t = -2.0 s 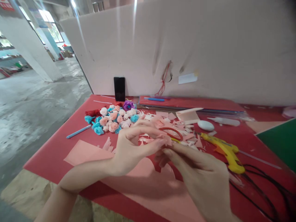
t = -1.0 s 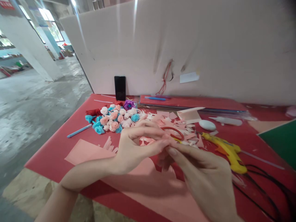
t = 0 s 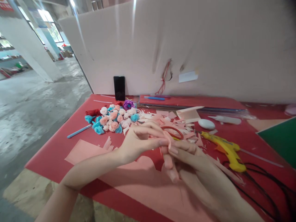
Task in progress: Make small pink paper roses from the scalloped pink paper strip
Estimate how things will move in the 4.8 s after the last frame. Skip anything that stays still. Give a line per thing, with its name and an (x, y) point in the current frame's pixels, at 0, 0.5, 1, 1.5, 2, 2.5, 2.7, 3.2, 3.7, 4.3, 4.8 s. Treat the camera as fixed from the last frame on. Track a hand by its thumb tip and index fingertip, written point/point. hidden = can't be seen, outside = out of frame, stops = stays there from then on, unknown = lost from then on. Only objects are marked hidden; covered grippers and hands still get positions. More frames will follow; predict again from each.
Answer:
left hand: (172, 142)/(172, 144) (170, 141)/(171, 145) (169, 140)/(170, 144) (170, 143)/(172, 142) (170, 143)/(172, 143) (169, 143)/(171, 148) (170, 145)/(168, 149) (171, 146)/(170, 149) (168, 139)/(167, 142) (160, 139)/(164, 149) (165, 140)/(165, 144)
right hand: (163, 145)/(165, 159) (165, 145)/(158, 150) (167, 145)/(162, 152) (168, 146)/(164, 153) (167, 147)/(165, 154) (167, 146)/(161, 153) (172, 151)/(168, 160) (174, 148)/(166, 149) (175, 146)/(170, 152) (167, 148)/(172, 165) (172, 144)/(165, 155)

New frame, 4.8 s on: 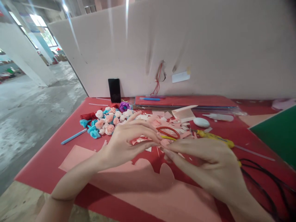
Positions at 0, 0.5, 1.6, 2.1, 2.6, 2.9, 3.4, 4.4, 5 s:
rolled pink paper rose bud: (164, 144) (162, 144) (161, 138) (163, 139) (162, 140) (161, 138) (162, 138) (162, 141) (162, 142)
left hand: (160, 142)/(160, 147) (160, 143)/(159, 144) (161, 140)/(156, 123) (164, 143)/(168, 142) (163, 141)/(166, 141) (163, 139)/(162, 142) (163, 141)/(164, 143) (166, 144)/(160, 145) (165, 143)/(161, 144)
right hand: (167, 146)/(160, 158) (168, 144)/(161, 156) (172, 140)/(167, 154) (166, 143)/(162, 156) (159, 143)/(157, 146) (165, 142)/(157, 148) (168, 141)/(160, 155) (164, 144)/(162, 163) (161, 144)/(160, 162)

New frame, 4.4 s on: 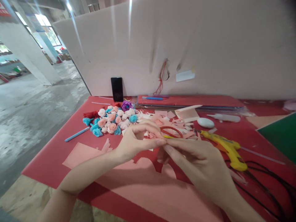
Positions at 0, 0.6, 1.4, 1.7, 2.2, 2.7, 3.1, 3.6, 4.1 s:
left hand: (169, 143)/(163, 144) (167, 143)/(163, 143) (164, 138)/(162, 139) (168, 142)/(166, 140) (168, 144)/(166, 144) (168, 144)/(165, 145) (166, 139)/(161, 141) (155, 123)/(144, 136) (137, 153)/(134, 157)
right hand: (167, 143)/(164, 163) (164, 144)/(162, 161) (171, 143)/(166, 152) (173, 141)/(167, 148) (167, 143)/(166, 162) (167, 146)/(156, 151) (168, 143)/(160, 148) (177, 142)/(170, 155) (173, 141)/(168, 153)

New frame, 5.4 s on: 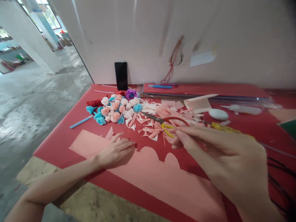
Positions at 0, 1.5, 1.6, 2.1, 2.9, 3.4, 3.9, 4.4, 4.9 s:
rolled pink paper rose bud: (173, 130) (172, 131) (173, 131) (173, 131) (178, 132) (198, 120) (212, 120) (215, 119) (192, 129)
pink paper petal: hidden hidden hidden (134, 147) (134, 141) (170, 109) (195, 116) (200, 115) (192, 113)
left hand: (128, 151)/(134, 150) (132, 148)/(133, 149) (131, 148)/(134, 150) (132, 145)/(131, 146) (134, 136)/(132, 139) (167, 106)/(162, 106) (195, 117)/(185, 117) (198, 125)/(200, 118) (187, 111)/(194, 114)
right hand: (182, 131)/(174, 137) (180, 134)/(173, 134) (182, 133)/(173, 134) (181, 132)/(172, 135) (179, 132)/(176, 147) (194, 126)/(190, 127) (203, 126)/(194, 147) (209, 129)/(198, 135) (186, 130)/(179, 145)

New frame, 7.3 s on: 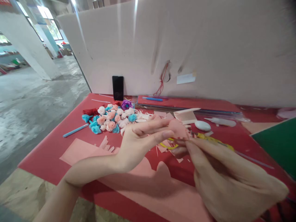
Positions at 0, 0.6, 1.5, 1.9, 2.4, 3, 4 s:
pink paper petal: (178, 129) (187, 134) (183, 134) (183, 134) (181, 135) (177, 132) (177, 133)
left hand: (178, 132)/(175, 123) (181, 143)/(187, 122) (180, 135)/(184, 124) (179, 139)/(183, 125) (181, 135)/(185, 144) (178, 130)/(177, 140) (177, 132)/(178, 134)
right hand: (182, 143)/(185, 134) (183, 145)/(186, 135) (179, 142)/(168, 143) (177, 142)/(171, 143) (173, 144)/(167, 141) (167, 144)/(162, 143) (167, 143)/(161, 142)

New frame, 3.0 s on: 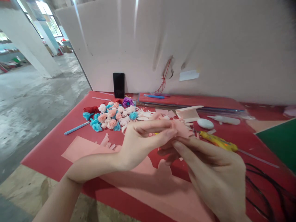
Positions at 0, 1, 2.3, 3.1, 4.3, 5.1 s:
pink paper petal: (181, 129) (181, 130) (190, 132) (181, 132) (183, 134) (183, 134)
left hand: (182, 127)/(181, 138) (181, 130)/(182, 132) (183, 132)/(186, 139) (183, 133)/(182, 138) (183, 135)/(186, 144) (184, 136)/(186, 141)
right hand: (170, 142)/(166, 141) (170, 140)/(164, 140) (176, 141)/(179, 150) (174, 139)/(175, 134) (176, 140)/(183, 151) (180, 140)/(173, 148)

